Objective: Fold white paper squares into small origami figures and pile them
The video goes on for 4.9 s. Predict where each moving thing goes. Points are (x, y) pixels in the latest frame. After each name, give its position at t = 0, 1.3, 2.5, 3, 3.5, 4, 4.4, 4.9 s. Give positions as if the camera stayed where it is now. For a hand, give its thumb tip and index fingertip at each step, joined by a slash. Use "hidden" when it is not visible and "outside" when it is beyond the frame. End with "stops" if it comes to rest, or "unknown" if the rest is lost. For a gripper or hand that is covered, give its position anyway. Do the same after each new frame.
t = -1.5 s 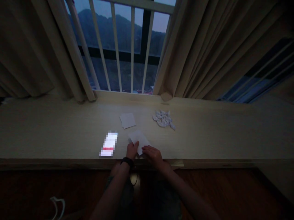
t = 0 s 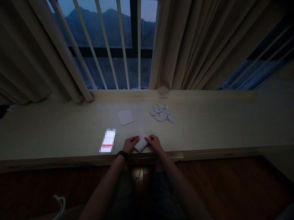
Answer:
white paper square: (141, 143) (147, 149) (148, 149) (148, 149) (147, 148) (145, 143) stops
left hand: (139, 138)/(139, 137) (145, 143)/(144, 140) (145, 144)/(144, 139) (144, 144)/(144, 140) (144, 142)/(143, 140) (142, 139)/(140, 136) stops
right hand: (146, 138)/(148, 141) (147, 140)/(147, 139) (148, 140)/(148, 139) (147, 141)/(148, 139) (147, 140)/(148, 137) (147, 139)/(146, 133) (145, 145)/(144, 137) (144, 145)/(144, 137)

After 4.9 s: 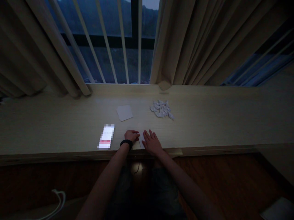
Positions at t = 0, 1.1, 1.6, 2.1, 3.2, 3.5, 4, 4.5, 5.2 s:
left hand: (140, 135)/(139, 133) (139, 132)/(139, 129) (141, 138)/(143, 132) (139, 137)/(139, 134) (139, 138)/(139, 135) (142, 141)/(141, 141) (142, 139)/(142, 140) (142, 138)/(143, 142) (137, 133)/(136, 136)

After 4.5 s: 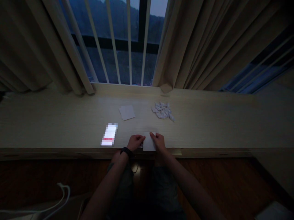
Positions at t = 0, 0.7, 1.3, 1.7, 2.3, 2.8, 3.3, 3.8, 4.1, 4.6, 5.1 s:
white paper square: (149, 141) (143, 137) (144, 139) (145, 138) (147, 137) stops
left hand: (145, 137)/(145, 141) (140, 132)/(138, 135) (142, 144)/(144, 139) (142, 145)/(145, 139) (145, 137)/(147, 132) stops
right hand: (151, 134)/(151, 138) (145, 141)/(144, 134) (147, 137)/(145, 131) (147, 131)/(147, 130) (148, 128)/(150, 128) (146, 126)/(148, 126) (148, 138)/(149, 139) (148, 142)/(150, 144) (147, 131)/(148, 131) (149, 131)/(149, 133) (149, 143)/(149, 144)

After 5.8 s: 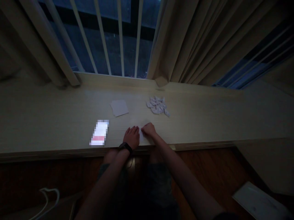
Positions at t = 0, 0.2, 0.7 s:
left hand: (139, 134)/(141, 128) (139, 134)/(140, 128) (142, 139)/(143, 132)

